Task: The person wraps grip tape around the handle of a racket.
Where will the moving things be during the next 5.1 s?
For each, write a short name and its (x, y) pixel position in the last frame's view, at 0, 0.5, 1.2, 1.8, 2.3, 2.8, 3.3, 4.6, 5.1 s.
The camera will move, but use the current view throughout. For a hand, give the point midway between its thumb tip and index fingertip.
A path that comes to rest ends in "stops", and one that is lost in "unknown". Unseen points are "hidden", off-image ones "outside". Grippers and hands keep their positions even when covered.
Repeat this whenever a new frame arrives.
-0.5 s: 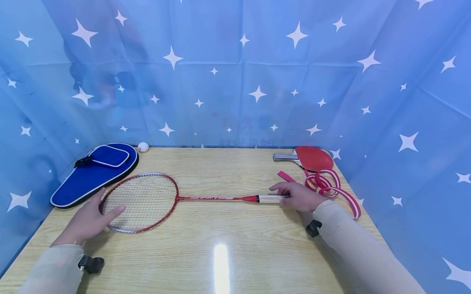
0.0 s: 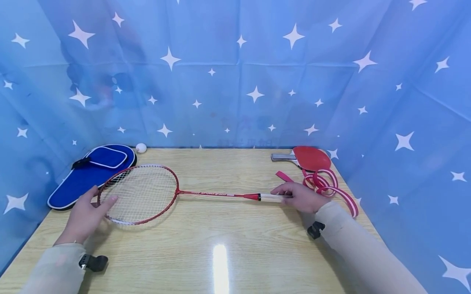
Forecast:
red badminton racket: (199, 194) (198, 189) (193, 180) (190, 177) (186, 175) (182, 170) (183, 169) (181, 159) (180, 155)
left hand: (108, 190) (103, 185) (103, 181) (96, 175) (90, 168) (91, 161) (102, 165) (111, 151) (133, 157)
right hand: (282, 199) (282, 199) (278, 197) (274, 199) (268, 202) (262, 202) (261, 203) (254, 202) (254, 202)

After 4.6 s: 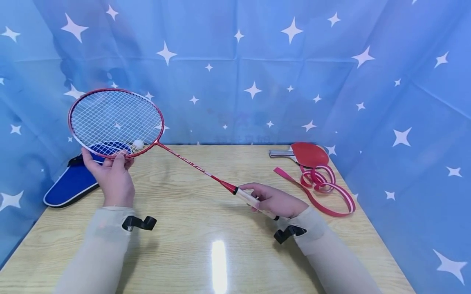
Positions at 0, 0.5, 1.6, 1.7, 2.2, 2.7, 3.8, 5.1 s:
red badminton racket: (178, 156) (177, 151) (168, 151) stops
left hand: (107, 148) (129, 154) (197, 166) (200, 169) (207, 175) stops
right hand: (252, 199) (252, 198) (244, 201) (243, 202) (242, 203) (245, 195) (283, 165) (293, 180)

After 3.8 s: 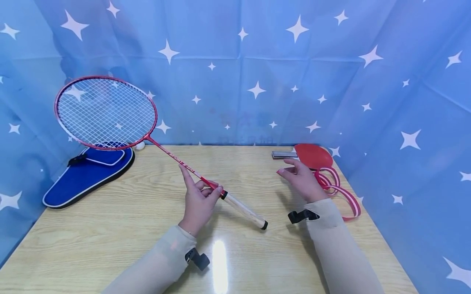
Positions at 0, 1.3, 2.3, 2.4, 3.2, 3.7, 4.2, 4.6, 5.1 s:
red badminton racket: (167, 152) (169, 151) (170, 150) (170, 150) (172, 150) (173, 149) stops
pink-red grip tape strip: (327, 183) (327, 184) (323, 185) (322, 186) (321, 191) stops
right hand: (287, 167) (297, 182) (271, 170) (268, 168) (246, 172) (239, 177) (233, 182) stops

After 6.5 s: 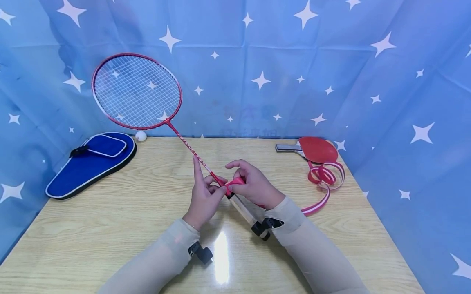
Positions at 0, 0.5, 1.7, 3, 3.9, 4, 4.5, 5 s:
right hand: (233, 177) (234, 177) (232, 181) (231, 183) (231, 187) stops

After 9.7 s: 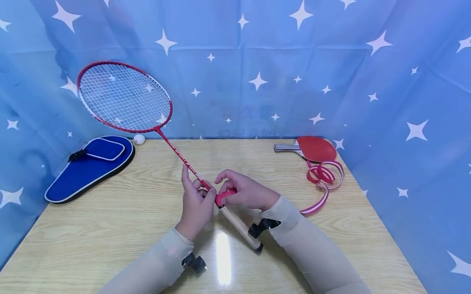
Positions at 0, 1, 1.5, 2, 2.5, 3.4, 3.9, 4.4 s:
red badminton racket: (173, 147) (166, 147) (163, 149) (162, 150) (161, 149) (165, 148) (167, 148) (171, 147)

